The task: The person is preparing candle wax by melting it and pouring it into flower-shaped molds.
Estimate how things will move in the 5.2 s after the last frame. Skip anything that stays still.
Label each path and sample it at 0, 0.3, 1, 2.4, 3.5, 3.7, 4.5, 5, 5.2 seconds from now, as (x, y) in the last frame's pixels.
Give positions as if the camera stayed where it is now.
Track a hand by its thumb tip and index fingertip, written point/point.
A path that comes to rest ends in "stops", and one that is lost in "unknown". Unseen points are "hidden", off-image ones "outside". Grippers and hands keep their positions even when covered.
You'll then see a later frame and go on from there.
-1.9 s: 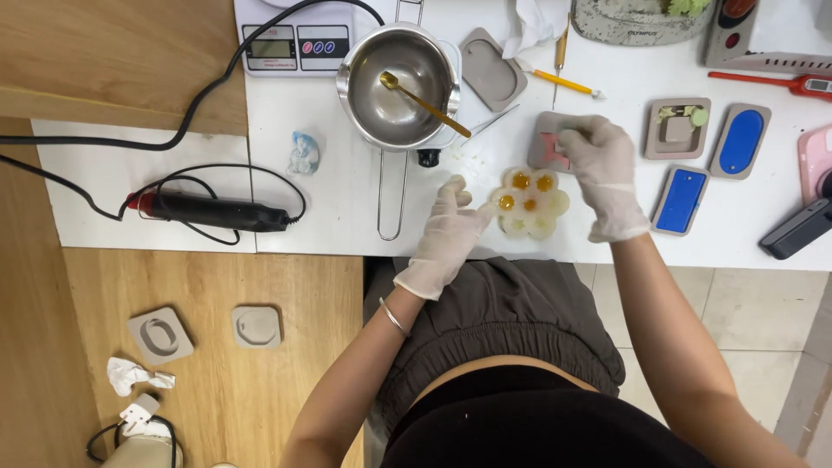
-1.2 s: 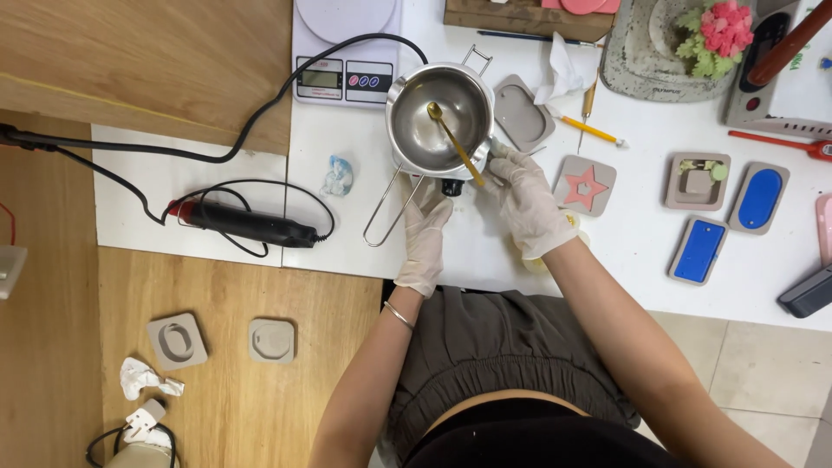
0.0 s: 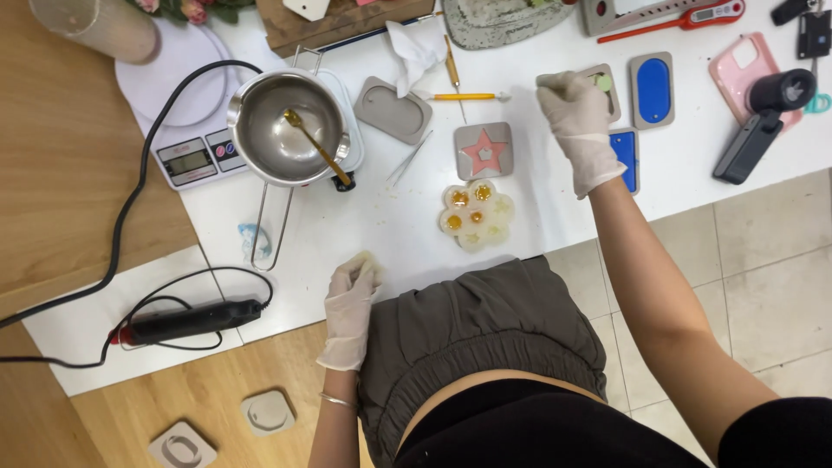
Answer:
yellow-handled sculpting knife: (464, 96) (445, 102) (498, 102) (397, 195) (428, 186) (397, 214) (380, 215) (360, 182) (372, 189)
translucent flower-shaped mold: (474, 214) (474, 214) (474, 214) (474, 214) (474, 214) (478, 200) (427, 230) stops
metal tweezers: (411, 157) (411, 157) (413, 155) (421, 140) stops
left hand: (366, 267)/(365, 259) (368, 278)/(364, 280) (356, 269)/(356, 278) (355, 267)/(358, 276) (354, 269)/(357, 276) (354, 269)/(356, 278) (354, 271)/(358, 280) (297, 220)/(252, 204) (333, 227)/(278, 208)
right hand: (540, 91)/(539, 82) (459, 114)/(464, 98) (405, 168)/(404, 153) (434, 208)/(396, 178) (447, 194)/(438, 173) (419, 211)/(399, 192) (404, 210)/(405, 204) (385, 179)/(360, 174) (400, 195)/(371, 182)

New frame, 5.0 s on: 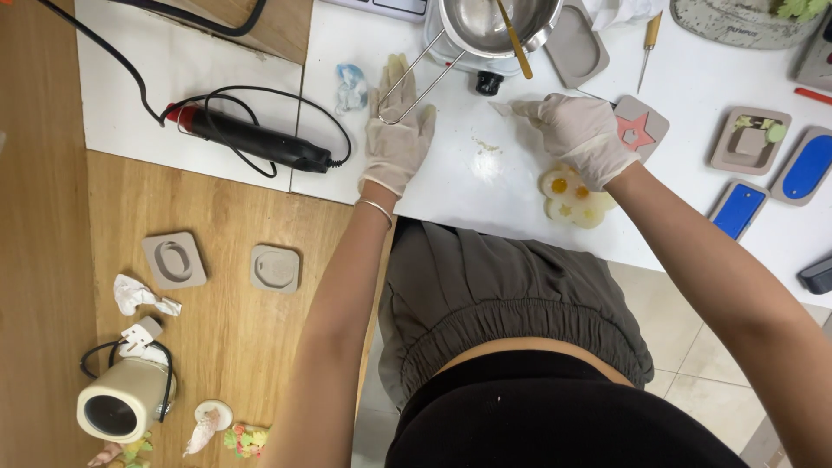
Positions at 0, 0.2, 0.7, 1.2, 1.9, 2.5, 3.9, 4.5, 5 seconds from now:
yellow-handled sculpting knife: (523, 109) (526, 123) (533, 169) (496, 164) (490, 170) (523, 66) (507, 180) (465, 160) (521, 6)
left hand: (429, 110)/(403, 66) (454, 137)/(421, 86) (482, 181)/(462, 126) (484, 188)/(464, 129) (479, 192)/(466, 134) (511, 106)/(482, 27) (445, 173)/(446, 163) (432, 179)/(440, 157) (494, 12)/outside
right hand: (536, 122)/(515, 103) (537, 146)/(518, 117) (551, 196)/(536, 159) (500, 189)/(495, 180) (487, 178)/(481, 159) (516, 90)/(511, 69) (512, 192)/(503, 174) (465, 168)/(457, 147) (531, 17)/(519, 0)

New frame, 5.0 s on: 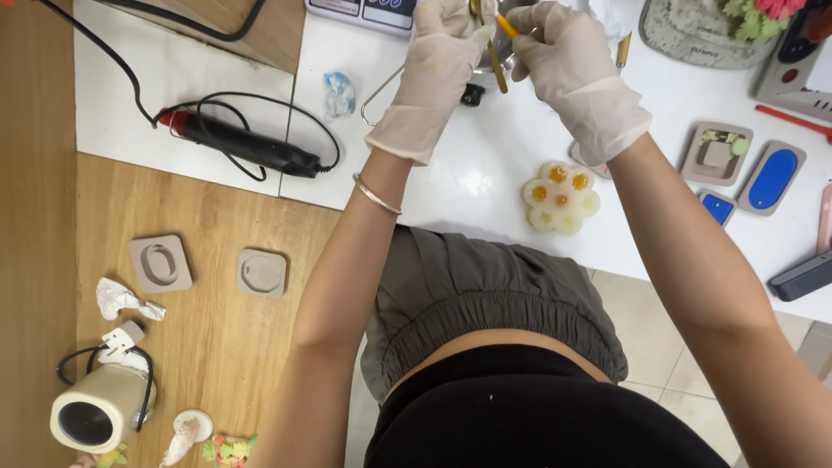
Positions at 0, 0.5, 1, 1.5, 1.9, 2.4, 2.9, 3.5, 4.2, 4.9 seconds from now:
yellow-handled sculpting knife: (508, 27) (515, 10) (537, 16) (510, 8) (481, 150) (452, 151) (467, 141) (454, 178) (541, 2) (585, 18)
left hand: (483, 32)/outside outside outside outside (416, 191)/(412, 175) (447, 182)/(407, 164) stops
right hand: (518, 38)/(507, 22) (524, 25)/(515, 14) (545, 35)/(537, 21) (522, 29)/(516, 2) (494, 155)/(479, 139) (488, 144)/(467, 138) (504, 139)/(465, 131) (481, 180)/(451, 172) (573, 3)/outside (590, 59)/(570, 44)

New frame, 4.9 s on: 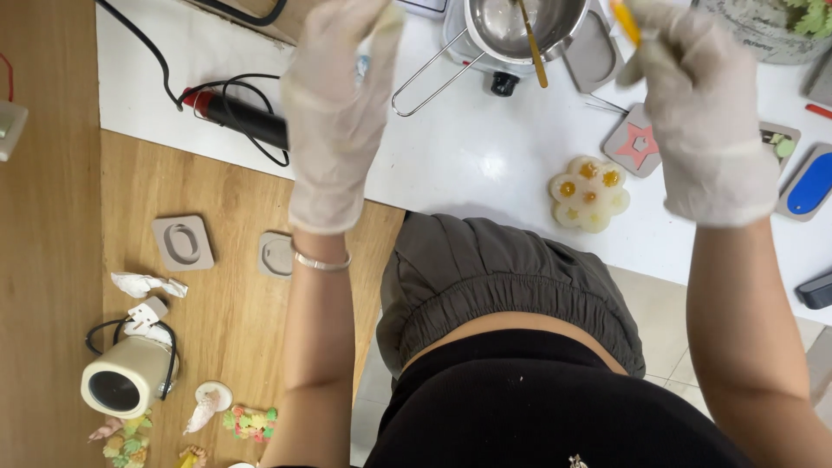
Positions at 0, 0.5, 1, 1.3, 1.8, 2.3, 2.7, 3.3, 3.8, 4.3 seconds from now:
yellow-handled sculpting knife: (627, 22) (481, 196) (454, 194) (440, 190) (427, 197) (473, 196) (587, 68) (625, 14) (599, 42) (575, 46)
left hand: (394, 37)/(398, 14) (427, 191)/(399, 190) (427, 194)/(398, 184) (421, 189)/(392, 175) (419, 192)/(391, 174) (442, 187)/(429, 180) (546, 33)/(527, 23) outside outside/(551, 1) outside
right hand: (627, 67)/(607, 49) (500, 214)/(485, 182) (473, 215)/(461, 188) (457, 209)/(450, 190) (441, 205)/(436, 195) (492, 204)/(475, 186) (597, 83)/(579, 50) (608, 53)/(607, 20) (578, 66)/(580, 38) (572, 68)/(571, 45)

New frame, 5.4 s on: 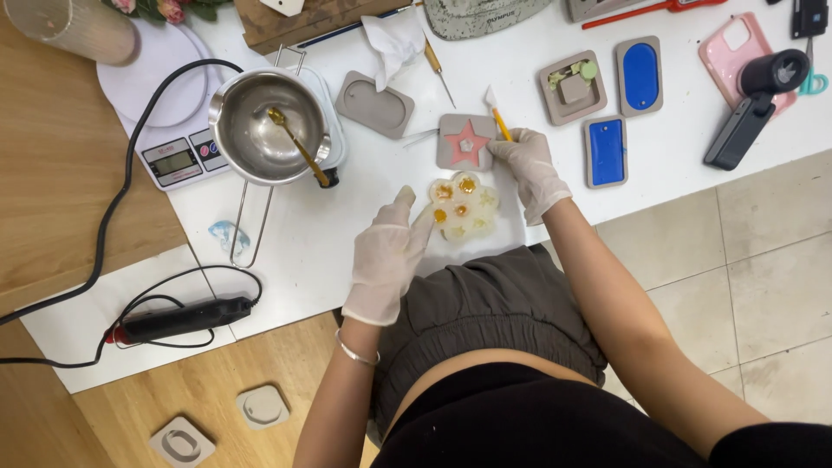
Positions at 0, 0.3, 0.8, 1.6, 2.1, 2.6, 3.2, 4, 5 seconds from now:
yellow-handled sculpting knife: (501, 122) (502, 102) (554, 128) (537, 171) stops
grey mold with pink star: (465, 143) (468, 127) (483, 130) (474, 159) (515, 164) (596, 158) (614, 154) (613, 161) (611, 241)
black handheld fan: (754, 109) (754, 109) (754, 109) (754, 109) (733, 97) (816, 75) outside outside outside
pink phone case: (740, 62) (740, 62) (740, 62) (740, 62) (740, 62) (740, 62) (740, 62) outside hidden
left hand: (426, 227)/(423, 202) (436, 149)/(419, 126) (479, 126)/(470, 132) (462, 149)/(455, 137) (496, 156)/(486, 144) (573, 150)/(561, 144) (590, 149)/(574, 142) (584, 154)/(574, 146) (578, 246)/(563, 238)
right hand: (490, 142)/(494, 138) (487, 133)/(489, 132) (533, 156)/(529, 164) (569, 188)/(579, 157) (685, 111)/(732, 97) (760, 93)/(782, 78) (751, 88)/(780, 71) outside unknown

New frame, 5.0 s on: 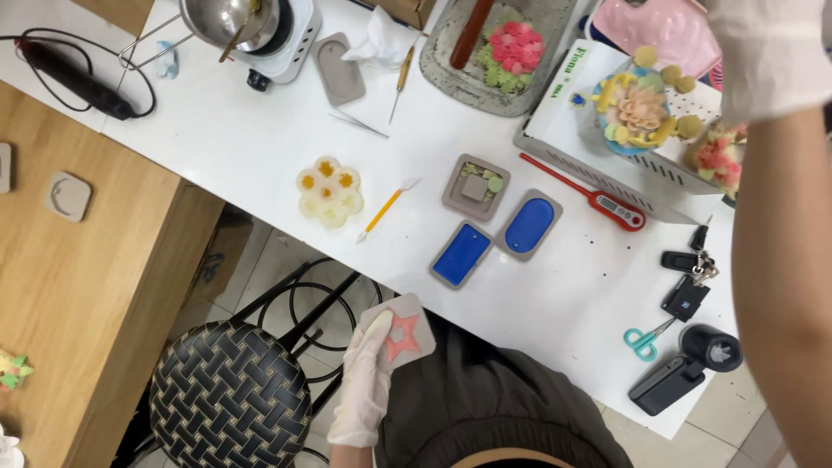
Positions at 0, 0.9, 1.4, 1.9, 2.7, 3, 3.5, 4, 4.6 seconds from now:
grey mold with pink star: (398, 331) (369, 310) (406, 328) (415, 348) (426, 346) (417, 340) (418, 348) (456, 312) (512, 296)
crumpled white tissue: (381, 39) (487, 257) (495, 356) (471, 355) (500, 348) (565, 315) (507, 280) (504, 318) (602, 323)
left hand: (381, 318)/(385, 307) (362, 287)/(376, 282) (405, 306)/(414, 301) (415, 323)/(423, 315) (424, 324)/(432, 316) (414, 320)/(423, 312) (414, 326)/(423, 319) (461, 297)/(464, 290) (518, 296)/(516, 275)

